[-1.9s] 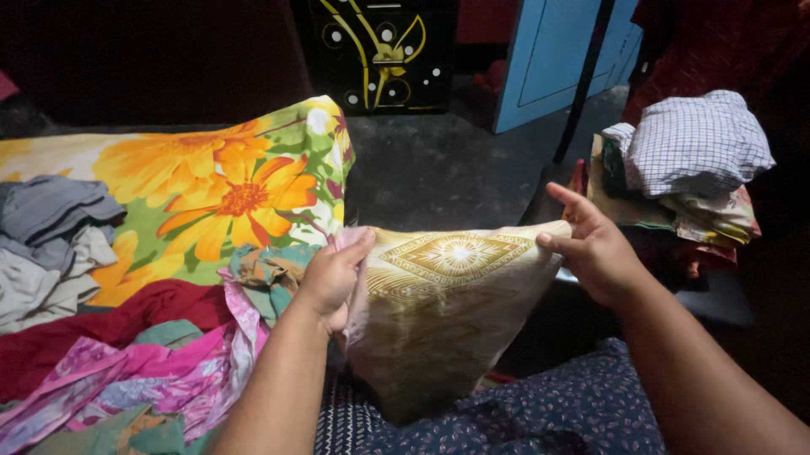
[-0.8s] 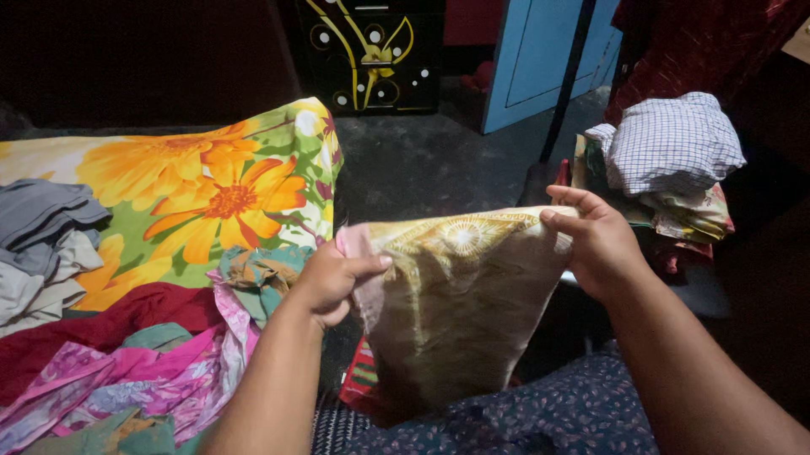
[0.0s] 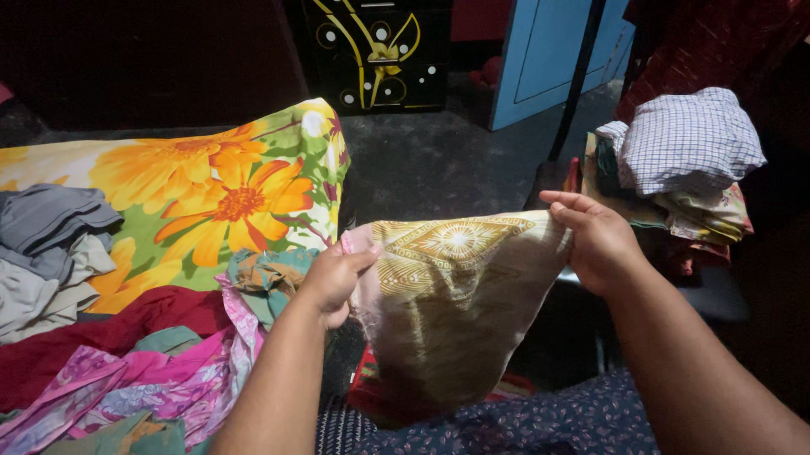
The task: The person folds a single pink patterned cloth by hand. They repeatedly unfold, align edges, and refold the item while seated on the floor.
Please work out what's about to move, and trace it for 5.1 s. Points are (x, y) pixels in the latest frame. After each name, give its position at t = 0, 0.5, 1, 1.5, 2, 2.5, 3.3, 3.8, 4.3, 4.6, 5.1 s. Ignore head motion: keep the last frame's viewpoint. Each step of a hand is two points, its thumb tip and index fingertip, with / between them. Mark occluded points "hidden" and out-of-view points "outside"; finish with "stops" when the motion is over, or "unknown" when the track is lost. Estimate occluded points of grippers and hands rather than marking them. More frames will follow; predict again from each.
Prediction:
pink cloth with gold pattern: (448, 303) (447, 291) (461, 308) (454, 300) (460, 266) (455, 288) (445, 292) (468, 286) (471, 283) (489, 283) (421, 287)
left hand: (376, 248)/(386, 244) (390, 257)/(392, 246) (368, 250)/(377, 250) (376, 242)/(375, 225) (372, 229)/(368, 192) (366, 240)/(328, 194) (340, 216)/(312, 173) (331, 215)/(324, 183) (325, 220)/(326, 208) (376, 257)/(339, 210) (351, 194)/(342, 164)
right hand: (555, 204)/(540, 196) (535, 227)/(544, 179) (536, 232)/(543, 202) (549, 221)/(547, 195) (582, 198)/(594, 139) (563, 215)/(584, 159) (562, 203)/(573, 158) (588, 181)/(584, 161) (578, 171)/(572, 154) (563, 181)/(556, 164) (532, 229)/(548, 157)

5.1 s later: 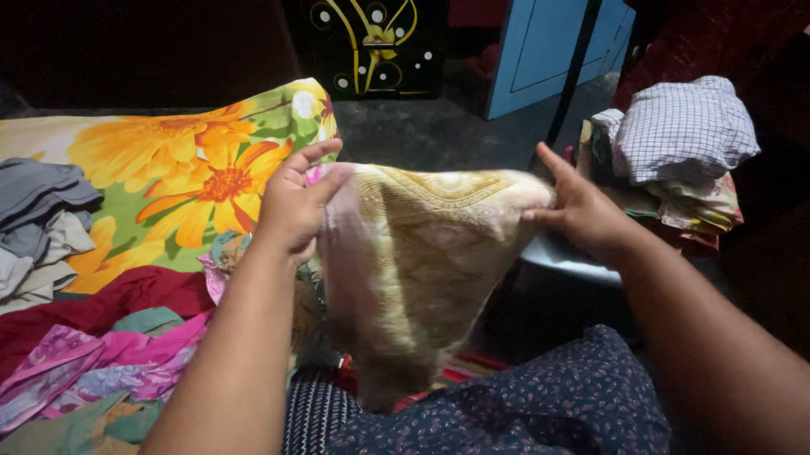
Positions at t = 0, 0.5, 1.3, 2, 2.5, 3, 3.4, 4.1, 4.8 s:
pink cloth with gold pattern: (415, 265) (449, 258) (459, 236) (452, 253) (438, 227) (425, 245) (417, 251) (472, 261) (443, 237)
left hand: (346, 169)/(337, 138) (363, 188)/(338, 137) (441, 182)/(445, 129) (362, 189)/(359, 180) (317, 127)/(338, 131) (339, 115)/(357, 133) (349, 126)/(358, 141) (359, 193)/(359, 207) (339, 179)/(341, 187)
right hand: (529, 210)/(548, 137) (551, 159)/(545, 148) (567, 152)/(562, 130) (560, 170)/(562, 156) (582, 112)/(575, 120) (583, 144)/(571, 152) (563, 165)/(563, 146) (568, 154)/(568, 150) (570, 158)/(561, 142)

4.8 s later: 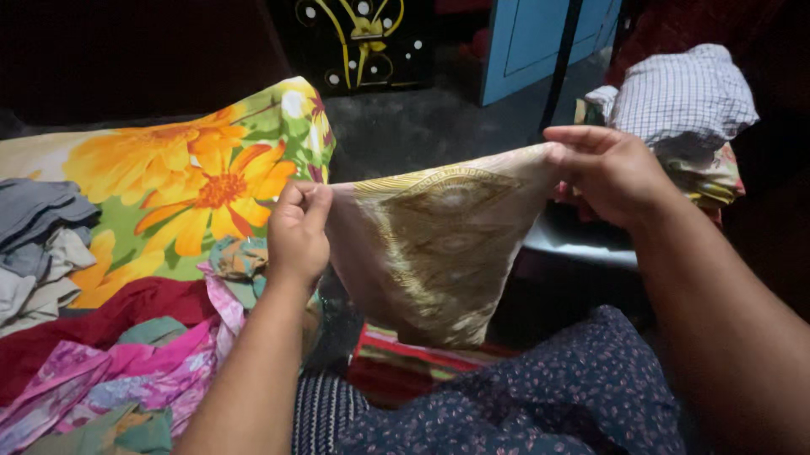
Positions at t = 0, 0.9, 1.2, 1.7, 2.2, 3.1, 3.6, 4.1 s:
pink cloth with gold pattern: (433, 243) (393, 301) (403, 306) (406, 277) (423, 269) (404, 277) (438, 276) (473, 249)
left hand: (326, 194)/(329, 201) (375, 198)/(380, 205) (391, 203)/(391, 204) (306, 181)/(308, 183) (338, 232)/(340, 223) (398, 185)/(412, 186) (401, 189)/(412, 177) (492, 227)/(424, 158)
right hand: (552, 156)/(541, 141) (435, 231)/(432, 168) (425, 248)/(417, 227) (512, 180)/(516, 179) (529, 175)/(524, 168) (489, 234)/(479, 184) (480, 177)/(464, 181) (495, 145)/(476, 139)

